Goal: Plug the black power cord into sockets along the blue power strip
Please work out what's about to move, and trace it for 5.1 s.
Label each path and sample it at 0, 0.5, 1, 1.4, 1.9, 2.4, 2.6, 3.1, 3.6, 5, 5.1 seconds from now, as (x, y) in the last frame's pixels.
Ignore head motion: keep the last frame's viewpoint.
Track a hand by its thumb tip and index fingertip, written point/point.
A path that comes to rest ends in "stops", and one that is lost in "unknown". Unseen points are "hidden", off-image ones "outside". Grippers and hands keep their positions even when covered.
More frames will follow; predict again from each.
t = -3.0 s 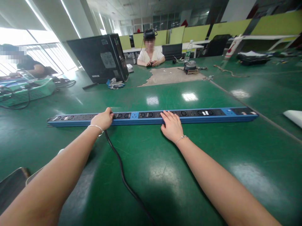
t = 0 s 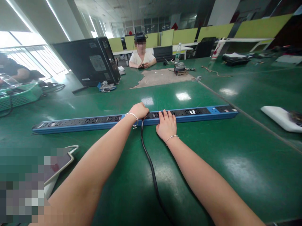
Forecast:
black power cord with plug: (151, 163) (151, 164) (151, 164) (152, 165) (151, 161) (151, 158) (151, 157) (163, 151) (199, 154) (221, 156) (224, 156)
left hand: (147, 112)/(146, 114) (149, 111)/(147, 110) (149, 113)/(148, 111) (152, 111)/(148, 113) (144, 121)/(142, 112) (145, 121)/(142, 112) stops

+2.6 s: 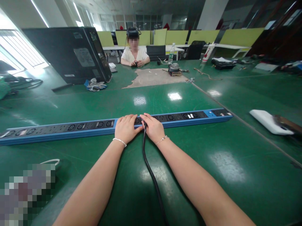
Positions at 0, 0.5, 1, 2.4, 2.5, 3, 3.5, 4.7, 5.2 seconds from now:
black power cord with plug: (149, 167) (163, 161) (199, 161) (219, 162) (222, 161) (221, 161) (221, 160) (218, 163) (239, 161)
right hand: (143, 121)/(140, 115) (161, 109)/(158, 101) (182, 115)/(180, 109) (208, 110)/(208, 105) (210, 111)/(210, 106) (206, 111)/(205, 107) (206, 111)/(204, 107) (203, 115)/(201, 110) (234, 108)/(234, 104)

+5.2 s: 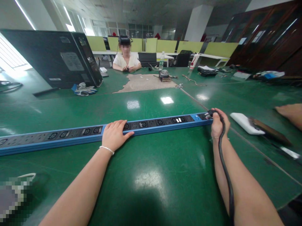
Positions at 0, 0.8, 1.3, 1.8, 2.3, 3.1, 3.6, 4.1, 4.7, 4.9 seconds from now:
black power cord with plug: (223, 161) (213, 162) (210, 163) (209, 161) (207, 161) (205, 165) (204, 162) (188, 166) (181, 167) (179, 166)
right hand: (216, 112)/(215, 107) (198, 116)/(197, 112) (198, 118)/(197, 113) (195, 115)/(194, 110) (192, 115)/(190, 112) (190, 118)/(189, 113) (192, 113)/(190, 108) (169, 117)/(168, 114) (168, 120)/(165, 116) (168, 121)/(166, 116)

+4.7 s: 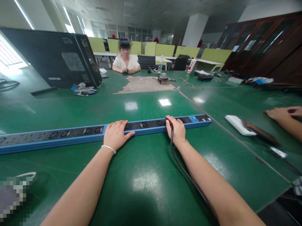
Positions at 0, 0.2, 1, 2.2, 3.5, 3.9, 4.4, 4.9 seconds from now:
black power cord with plug: (180, 166) (178, 166) (181, 164) (149, 167) (142, 170) (138, 170) stops
left hand: (133, 132)/(128, 122) (133, 132)/(127, 122) (134, 132)/(128, 122) (133, 132)/(128, 122) (130, 130)/(128, 122) (131, 131)/(128, 122) (134, 131)/(138, 121) (134, 127)/(138, 122)
right hand: (167, 121)/(165, 117) (168, 122)/(166, 117) (177, 117)/(175, 112) (136, 122)/(134, 117) (131, 122)/(131, 118) (133, 125)/(133, 119) (137, 133)/(136, 120) (139, 133)/(137, 121)

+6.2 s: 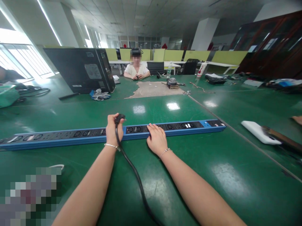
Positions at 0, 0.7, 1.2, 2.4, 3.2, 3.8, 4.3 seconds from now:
black power cord with plug: (132, 165) (118, 172) (117, 172) (118, 172) (103, 176) (100, 179) (102, 182)
left hand: (122, 120)/(118, 116) (121, 129)/(119, 124) (121, 130)/(120, 125) (124, 132)/(121, 128) (93, 131)/(91, 126) (95, 133)/(94, 129) (95, 132)/(95, 128)

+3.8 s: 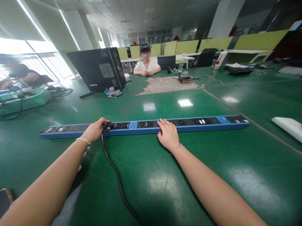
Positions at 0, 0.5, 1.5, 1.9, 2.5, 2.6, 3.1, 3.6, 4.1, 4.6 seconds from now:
black power cord with plug: (115, 168) (117, 171) (117, 174) (128, 172) (134, 171) (134, 170) (136, 172) (136, 172) (146, 171) (152, 169)
left hand: (109, 127)/(109, 123) (110, 126)/(109, 122) (110, 125)/(110, 122) (122, 119)/(124, 117) (132, 122)/(131, 122) (133, 122)/(132, 122) (135, 124)/(132, 123) (133, 121)/(132, 119) (155, 119)/(155, 120) (155, 118)/(154, 123)
right hand: (160, 131)/(157, 122) (160, 131)/(157, 122) (157, 130)/(157, 122) (157, 130)/(157, 122) (157, 130)/(157, 122) (157, 130)/(156, 122) (159, 132)/(157, 122) (167, 132)/(168, 121) stops

